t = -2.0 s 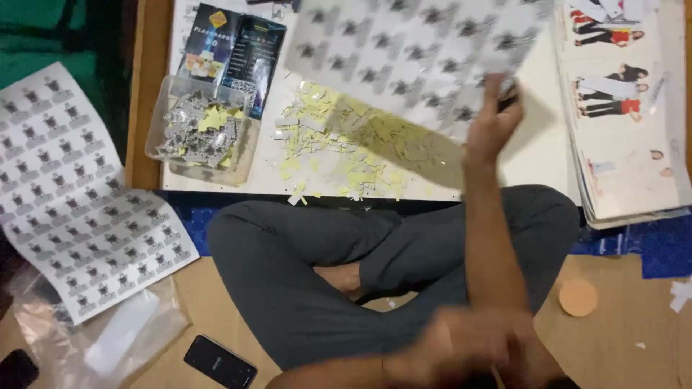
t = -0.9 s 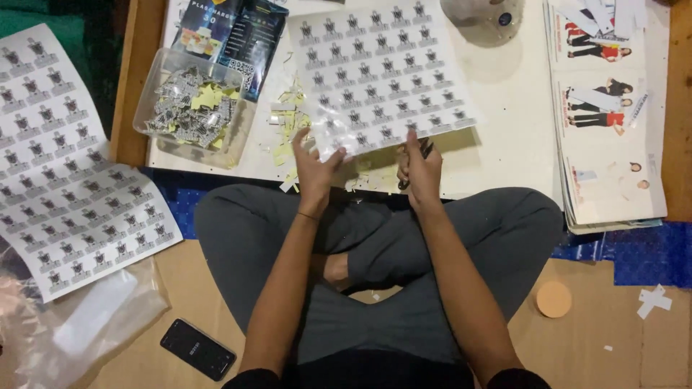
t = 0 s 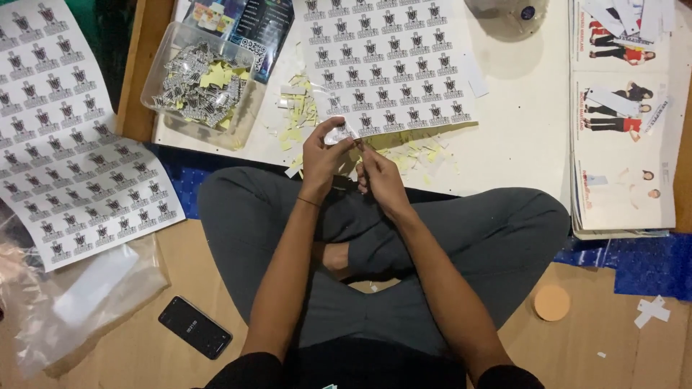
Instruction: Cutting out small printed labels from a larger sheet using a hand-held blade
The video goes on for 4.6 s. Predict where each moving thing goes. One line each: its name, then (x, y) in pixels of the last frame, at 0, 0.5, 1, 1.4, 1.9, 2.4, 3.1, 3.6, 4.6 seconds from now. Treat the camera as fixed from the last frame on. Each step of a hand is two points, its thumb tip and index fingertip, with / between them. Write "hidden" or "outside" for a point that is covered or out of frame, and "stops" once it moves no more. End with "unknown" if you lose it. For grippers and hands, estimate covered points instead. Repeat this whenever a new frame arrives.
left hand: (352, 138)/(341, 119) (351, 139)/(342, 119) (354, 141)/(344, 119) (354, 142)/(345, 117) (356, 143)/(347, 118) (356, 148)/(346, 120) stops
right hand: (365, 154)/(357, 143) (364, 147)/(354, 168) (366, 151)/(354, 163) (365, 149)/(356, 165) stops

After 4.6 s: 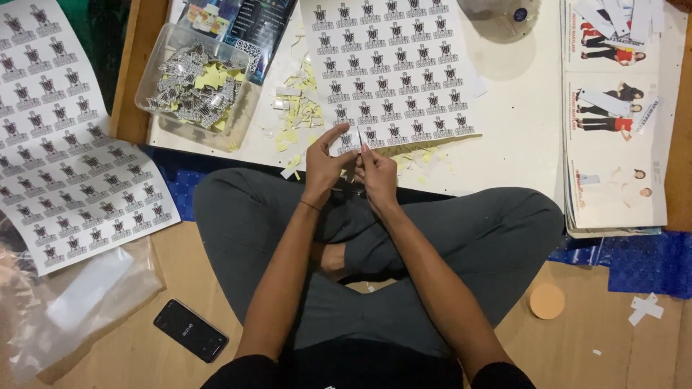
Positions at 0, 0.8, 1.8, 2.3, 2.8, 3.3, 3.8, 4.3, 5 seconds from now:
white sheet of printed labels: (387, 65) (367, 56) (374, 64) (375, 65) (375, 66) (374, 69) (373, 70) (374, 71) (365, 63)
left hand: (352, 153)/(345, 124) (337, 128)/(297, 107) (360, 134)/(296, 115) (358, 140)/(300, 122) (359, 146)/(301, 126) (357, 146)/(300, 121) (356, 149)/(302, 125) (355, 149)/(299, 126) (335, 130)/(306, 108)
right hand: (362, 145)/(356, 167) (370, 154)/(364, 147) (368, 147)/(356, 162) (368, 148)/(359, 165) (370, 146)/(361, 165) (371, 144)/(363, 165) (370, 144)/(363, 165) (370, 144)/(362, 165) (377, 155)/(361, 150)

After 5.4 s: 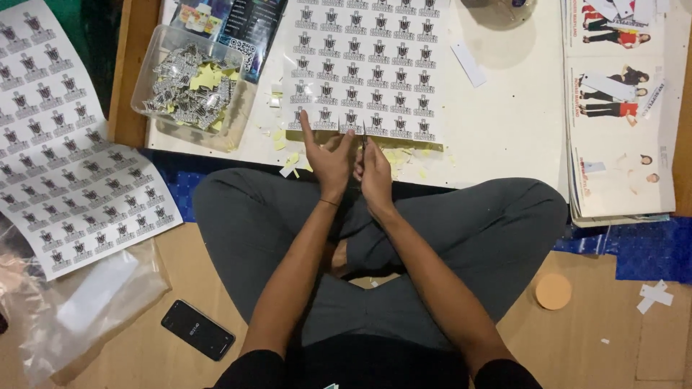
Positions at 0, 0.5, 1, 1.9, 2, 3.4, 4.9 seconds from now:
white sheet of printed labels: (365, 58) (366, 61) (367, 62) (365, 66) (365, 66) (349, 57) (349, 62)
left hand: (354, 132)/(300, 111) (356, 136)/(303, 116) (361, 139)/(303, 118) (358, 148)/(308, 126) (361, 146)/(304, 122) (355, 124)/(289, 102) (362, 135)/(299, 114)
right hand: (371, 147)/(364, 134) (374, 150)/(365, 140) (376, 145)/(360, 146) (377, 141)/(367, 158) (373, 136)/(366, 156) (368, 157)/(353, 154) (377, 147)/(361, 156)

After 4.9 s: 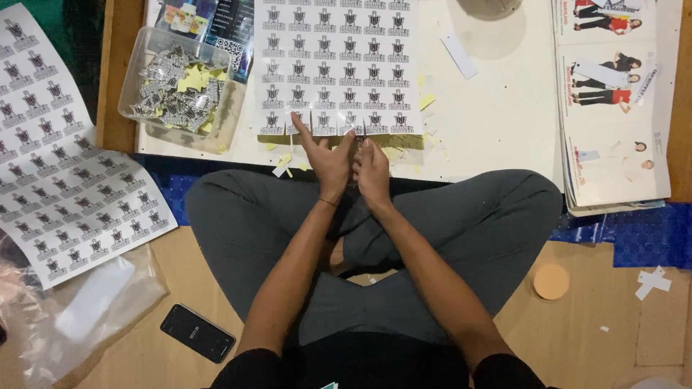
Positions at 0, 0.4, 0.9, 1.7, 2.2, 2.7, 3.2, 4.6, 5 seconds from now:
small black snips: (363, 140) (368, 137) (370, 134) (369, 135) (377, 144) (381, 138) (381, 136) (387, 133) (387, 133)
left hand: (354, 131)/(289, 111) (358, 134)/(293, 114) (359, 135)/(294, 115) (357, 137)/(298, 116) (340, 124)/(321, 106) (359, 129)/(308, 103) (359, 131)/(307, 104) (366, 137)/(311, 111) (366, 137)/(312, 111)
right hand: (369, 142)/(354, 152) (372, 140)/(360, 156) (374, 137)/(364, 153) (372, 135)/(366, 156) (383, 143)/(362, 144) (385, 139)/(371, 155) (386, 140)/(375, 159) (390, 134)/(382, 155) (390, 134)/(383, 152)

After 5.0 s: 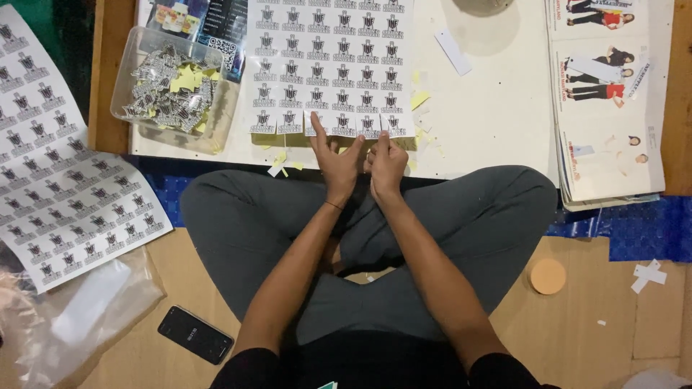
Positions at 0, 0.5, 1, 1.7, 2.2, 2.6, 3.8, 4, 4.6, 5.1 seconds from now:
white sheet of printed labels: (330, 57) (343, 47) (433, 62) (374, 52) (362, 45) (278, 50) (273, 59) (274, 58) (273, 69) (269, 69)
small black snips: (382, 131) (411, 92) (514, 54) (484, 51) (490, 67) (419, 101) (355, 144) (352, 141) (355, 135) (353, 134)
left hand: (361, 136)/(307, 110) (353, 146)/(369, 144) (347, 130)/(325, 149) (352, 134)/(341, 153) (324, 122)/(332, 139) (322, 128)/(317, 116) (329, 121)/(323, 119) (331, 124)/(323, 121) (334, 135)/(322, 133) (336, 130)/(323, 126)
right hand: (385, 131)/(379, 150) (395, 88)/(399, 101) (496, 73)/(518, 84) (469, 43)/(467, 43) (475, 57)/(475, 67) (418, 101)/(409, 106) (360, 141)/(346, 152) (358, 136)/(348, 154) (360, 133)/(352, 147) (357, 132)/(349, 152)

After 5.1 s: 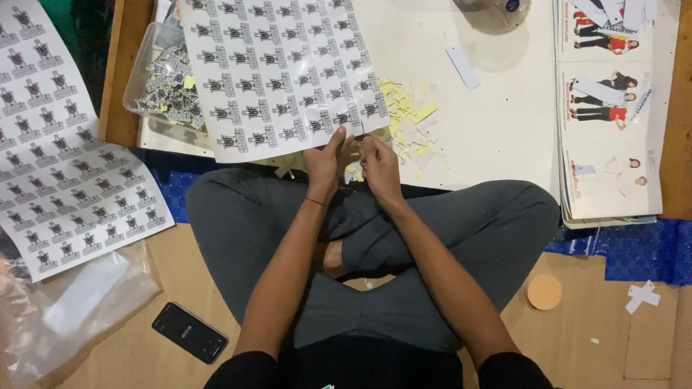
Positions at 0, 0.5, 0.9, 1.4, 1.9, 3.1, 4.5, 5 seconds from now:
white sheet of printed labels: (283, 71) (283, 73) (287, 74) (294, 77) (298, 79) (312, 74) (295, 61) (300, 64)
small black snips: (363, 139) (367, 138) (370, 137) (373, 134) (376, 133) (385, 133) (389, 111) (390, 114)
left hand: (346, 135)/(332, 130) (342, 140)/(335, 138) (348, 141)/(340, 143) (352, 146)/(343, 145) (360, 144)/(352, 143) (328, 131)/(326, 140) (337, 137)/(336, 129) (339, 143)/(341, 139)
right hand: (368, 138)/(358, 157) (370, 137)/(365, 160) (371, 133)/(366, 157) (374, 130)/(370, 155) (377, 131)/(377, 151) (372, 139)/(370, 137) (391, 98)/(381, 103) (389, 100)/(382, 106)

